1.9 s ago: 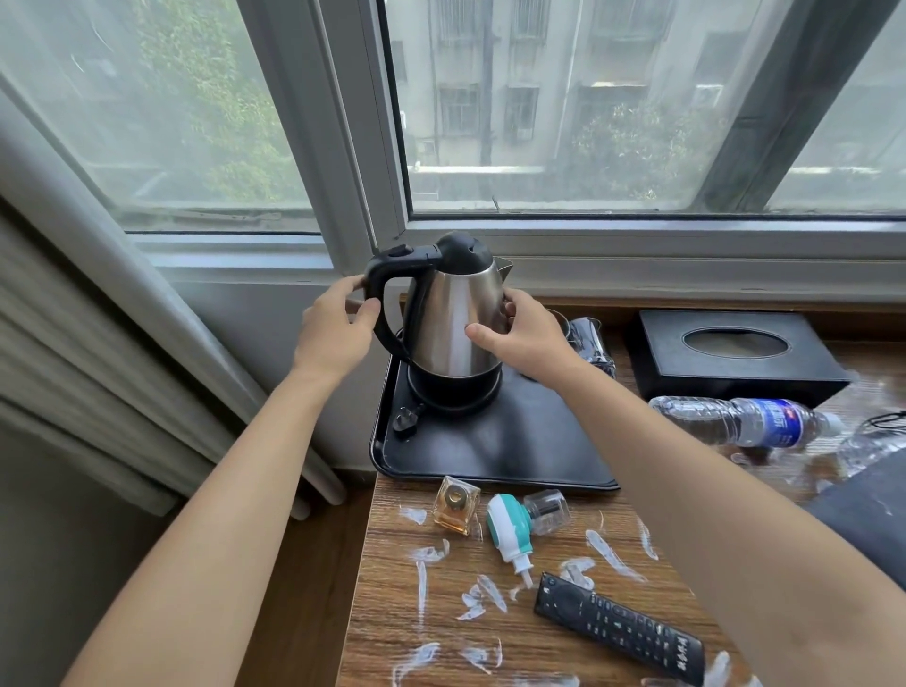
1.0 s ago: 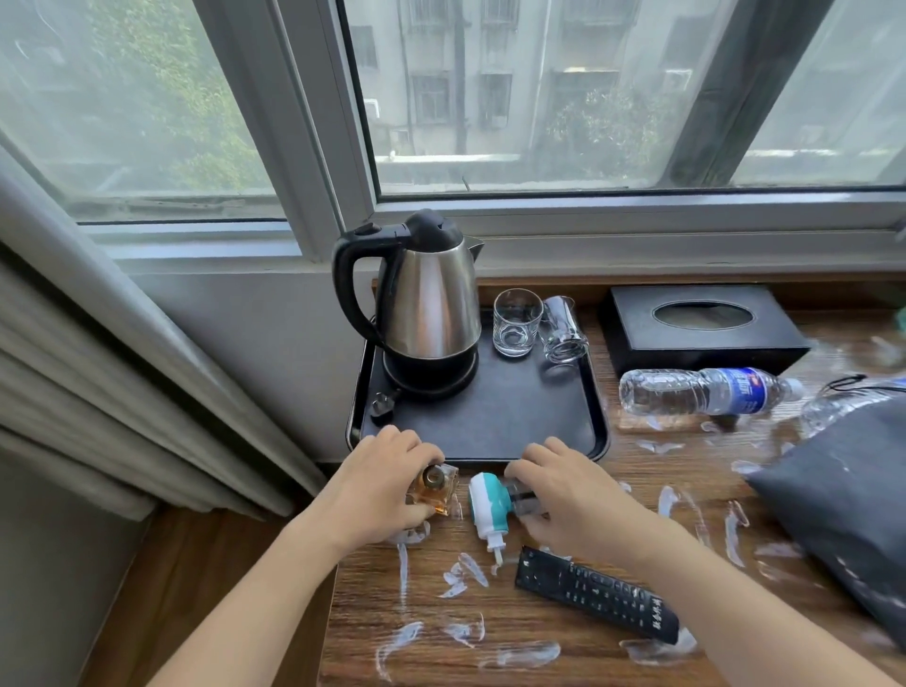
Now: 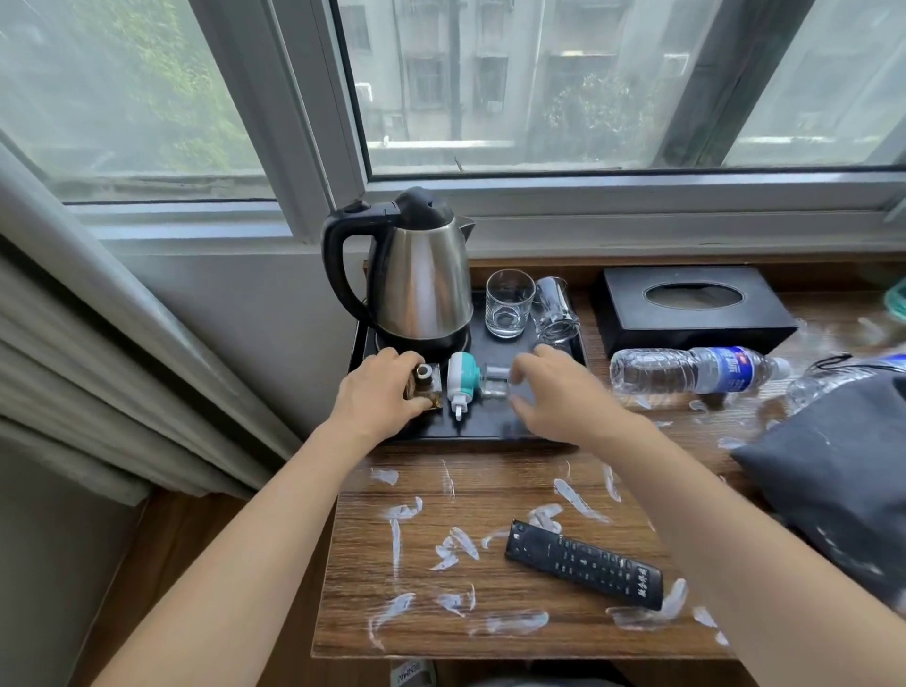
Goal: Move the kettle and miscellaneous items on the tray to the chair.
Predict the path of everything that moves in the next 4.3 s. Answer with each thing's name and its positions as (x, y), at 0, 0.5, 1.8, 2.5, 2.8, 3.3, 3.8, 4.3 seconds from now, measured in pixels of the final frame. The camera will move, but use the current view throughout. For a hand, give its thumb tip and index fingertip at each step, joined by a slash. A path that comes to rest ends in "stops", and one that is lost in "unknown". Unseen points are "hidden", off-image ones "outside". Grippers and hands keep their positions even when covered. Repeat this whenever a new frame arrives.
black serving tray: (478, 365) (478, 365) (478, 365) (479, 351) (475, 354) (452, 364) (474, 353) (752, 512)
steel electric kettle: (419, 275) (419, 275) (419, 275) (419, 275) (414, 277) (396, 277) (436, 241) (681, 287)
square amber perfume bottle: (423, 385) (423, 388) (423, 388) (423, 388) (422, 396) (411, 403) (431, 390) (597, 453)
teal and white plug-in mosquito repeller: (466, 380) (465, 378) (465, 378) (465, 378) (464, 386) (456, 394) (484, 388) (661, 476)
black remote control: (583, 564) (568, 559) (531, 396) (509, 405) (513, 408) (506, 420) (539, 429) (720, 553)
left hand: (433, 400)/(421, 358) (511, 482)/(506, 451) (521, 441)/(489, 423) (392, 347)/(363, 326) (392, 364)/(362, 333) (387, 369)/(343, 306) (414, 353)/(361, 268) (597, 431)/(563, 287)
right hand: (514, 398)/(516, 382) (579, 586)/(584, 543) (570, 388)/(585, 376) (530, 362)/(566, 343) (524, 367)/(567, 330) (517, 377)/(571, 324) (555, 385)/(635, 328) (760, 509)/outside

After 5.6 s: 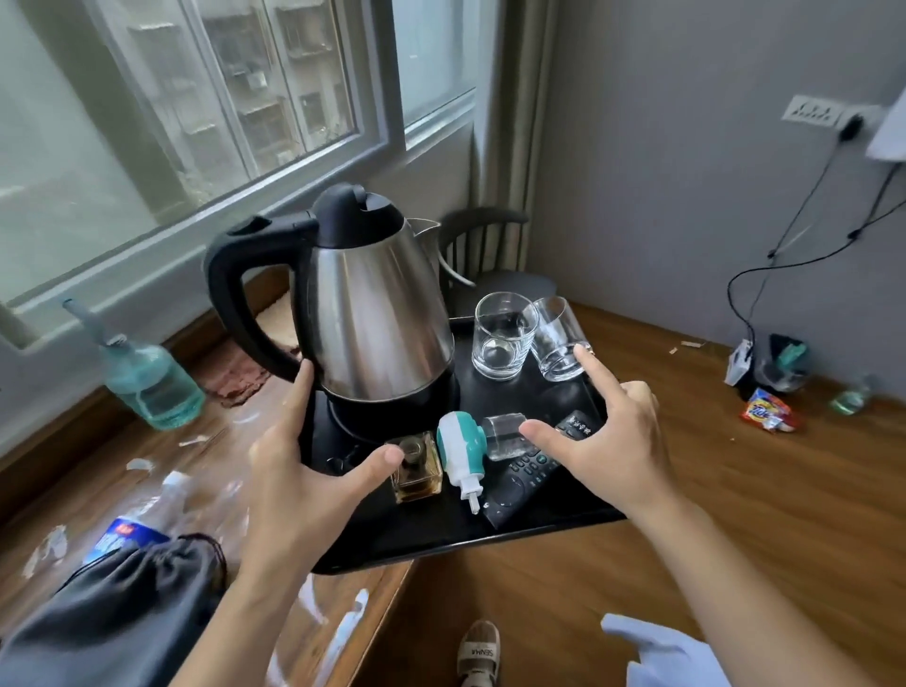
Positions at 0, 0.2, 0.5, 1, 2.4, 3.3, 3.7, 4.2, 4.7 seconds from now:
black serving tray: (467, 432) (506, 348) (558, 270) (585, 209) (533, 258) (505, 295) (508, 284) stops
steel electric kettle: (375, 305) (434, 238) (501, 189) (534, 160) (499, 259) (469, 297) (477, 287) stops
square amber perfume bottle: (415, 467) (469, 373) (530, 289) (576, 224) (539, 272) (509, 306) (514, 291) hidden hidden
teal and white plug-in mosquito repeller: (464, 449) (510, 361) (559, 281) (592, 215) (542, 263) (511, 299) (514, 290) hidden hidden
black remote control: (532, 472) (563, 389) (597, 305) (619, 226) (555, 258) (523, 293) (527, 286) hidden hidden
left hand: (403, 463)/(313, 363) (462, 368)/(387, 289) (528, 273)/(456, 228) (573, 219)/(506, 188) (541, 269)/(502, 272) (508, 306)/(473, 311) (502, 291)/(481, 296) (534, 244)/(523, 250) (571, 255)/(551, 264)
right hand: (527, 431)/(580, 344) (561, 349)/(606, 285) (594, 271)/(625, 227) (614, 207)/(621, 172) (547, 255)/(534, 237) (515, 290)/(506, 270) (517, 274)/(509, 268) (540, 236)/(531, 242) (574, 245)/(560, 254)

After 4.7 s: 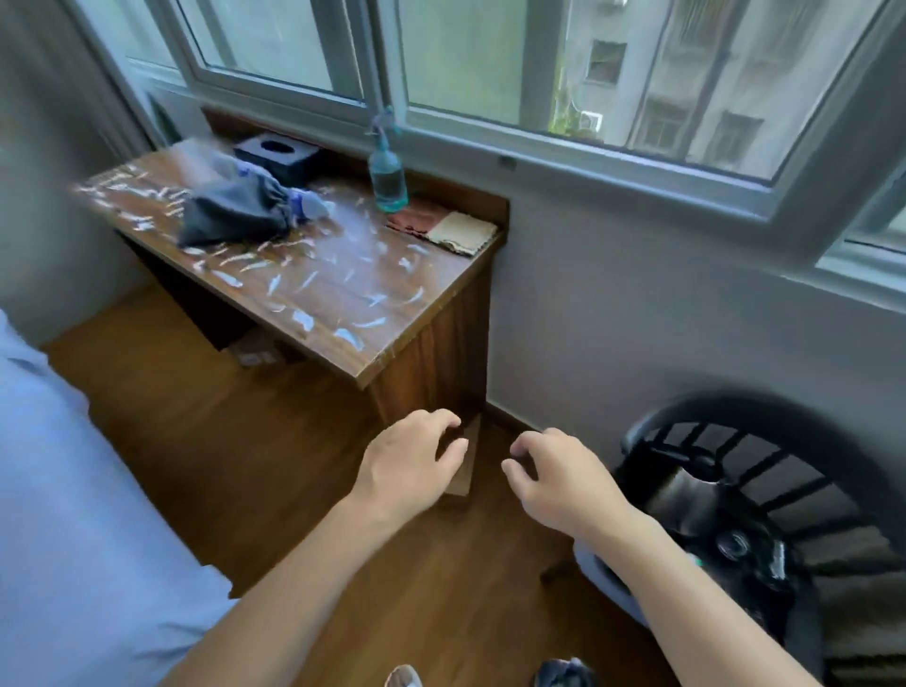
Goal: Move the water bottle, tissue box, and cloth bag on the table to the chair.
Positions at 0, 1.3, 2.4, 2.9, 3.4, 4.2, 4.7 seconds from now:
water bottle with blue label: hidden (163, 127) (228, 155) (230, 155) (190, 96) (200, 78) (239, 145)
water bottle with blue label: (302, 205) (302, 205) (309, 207) (291, 178) (253, 137) (258, 113) (282, 199)
left hand: (464, 434)/(459, 411) (136, 207)/(143, 207) (239, 183)/(255, 164) (239, 181)/(249, 164) (221, 123)/(218, 111) (228, 112)/(228, 86) (261, 182)/(274, 150)
right hand: (502, 456)/(506, 447) (181, 209)/(185, 217) (311, 216)/(327, 201) (297, 179)/(316, 172) (243, 135)/(262, 126) (248, 131)/(265, 114) (273, 207)/(296, 191)

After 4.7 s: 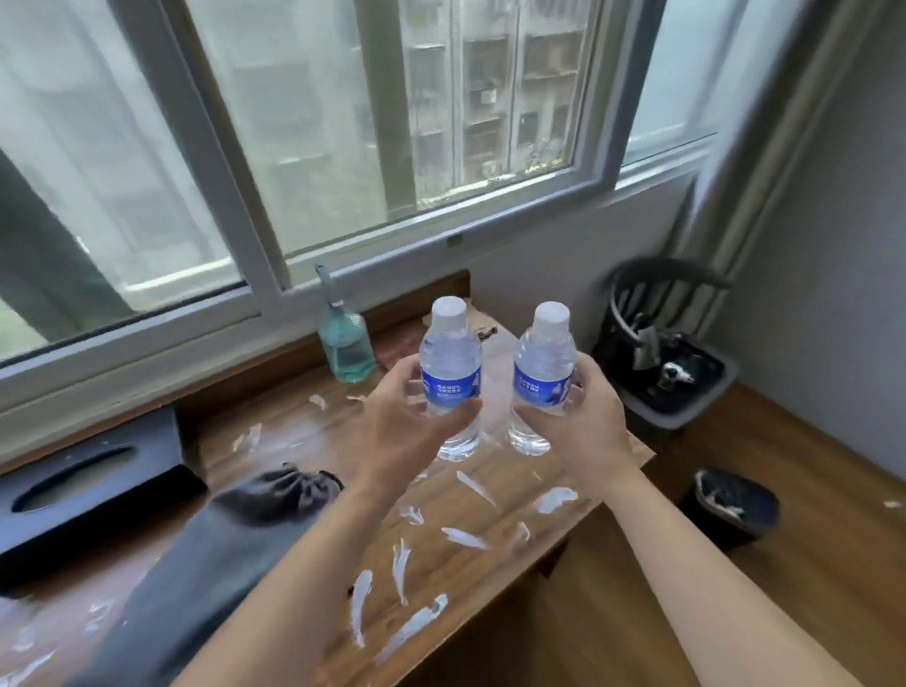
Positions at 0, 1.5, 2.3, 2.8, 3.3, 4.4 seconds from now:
water bottle with blue label: (452, 380) (717, 244) (675, 249) (646, 283) (632, 301) (629, 312)
water bottle with blue label: (541, 380) (766, 248) (707, 245) (658, 291) (640, 309) (640, 308)
left hand: (477, 403)/(446, 358) (726, 257)/(699, 243) (681, 258)/(662, 252) (655, 290)/(639, 289) (641, 308)/(625, 309) (640, 301)/(622, 304)
right hand: (516, 408)/(545, 356) (752, 268)/(756, 242) (702, 260)/(704, 244) (655, 302)/(652, 289) (641, 319)/(639, 309) (653, 311)/(655, 306)

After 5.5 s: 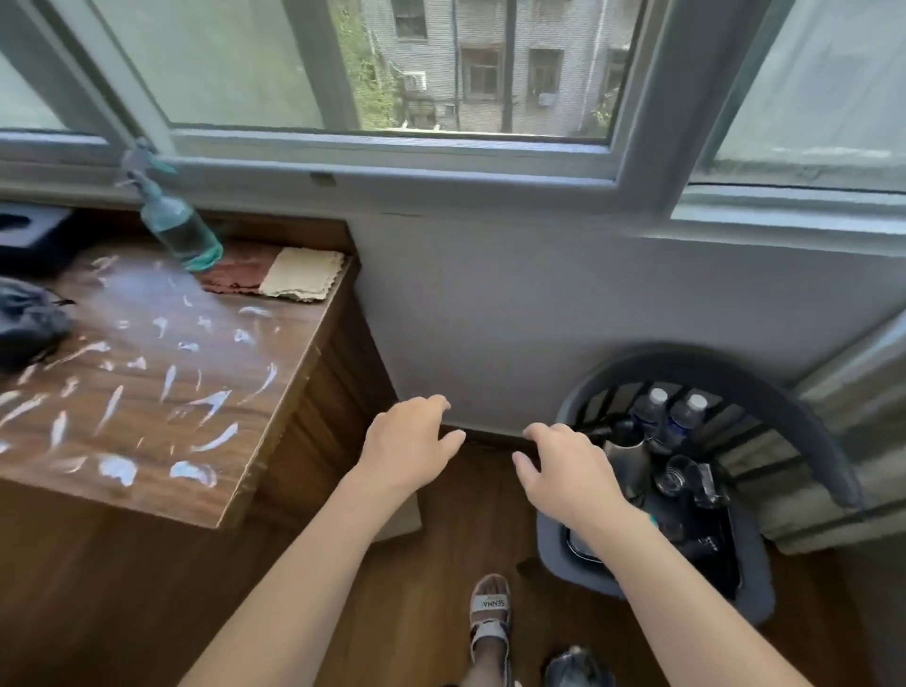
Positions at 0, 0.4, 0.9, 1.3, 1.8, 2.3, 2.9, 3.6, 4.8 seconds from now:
black tissue box: (25, 234) (25, 234) (25, 234) (25, 234) (25, 234) (25, 234) (16, 232) outside (58, 252)
gray drawstring cloth bag: (28, 322) (28, 322) (28, 322) (28, 322) (28, 322) (19, 348) outside outside (19, 410)
left hand: (463, 424)/(448, 398) (284, 545)/(270, 508) outside outside outside outside outside/(5, 222) outside (40, 306)/(60, 260)
right hand: (513, 444)/(522, 426) (338, 537)/(350, 508) (56, 501)/(78, 479) outside outside outside/(29, 314) outside outside outside

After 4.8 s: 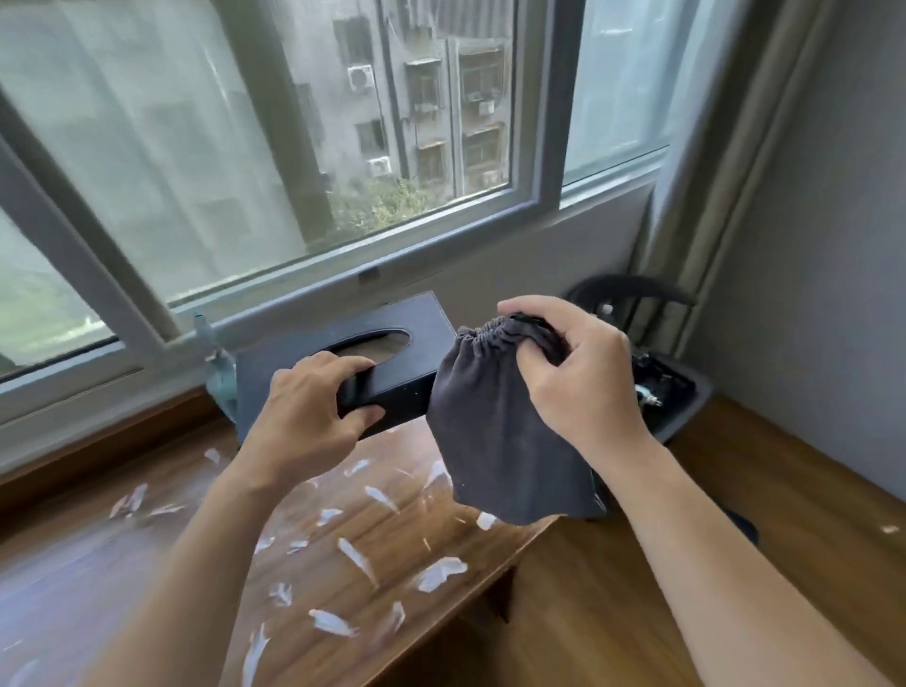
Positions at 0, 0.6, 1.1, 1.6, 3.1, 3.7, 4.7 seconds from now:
black tissue box: (347, 368) (589, 294) (643, 276) (690, 309) (684, 321) stops
gray drawstring cloth bag: (510, 425) (742, 317) (780, 273) (803, 284) (699, 276) (652, 287) (647, 274)
left hand: (376, 411)/(370, 364) (603, 329)/(599, 299) (659, 306)/(650, 284) (708, 330)/(691, 317) (659, 325)/(662, 320) (616, 313)/(616, 313) (604, 335)/(594, 332)
right hand: (531, 342)/(502, 308) (748, 291)/(734, 261) (788, 278)/(778, 256) (793, 300)/(784, 284) (699, 274)/(691, 259) (658, 290)/(652, 279) (651, 317)/(641, 312)

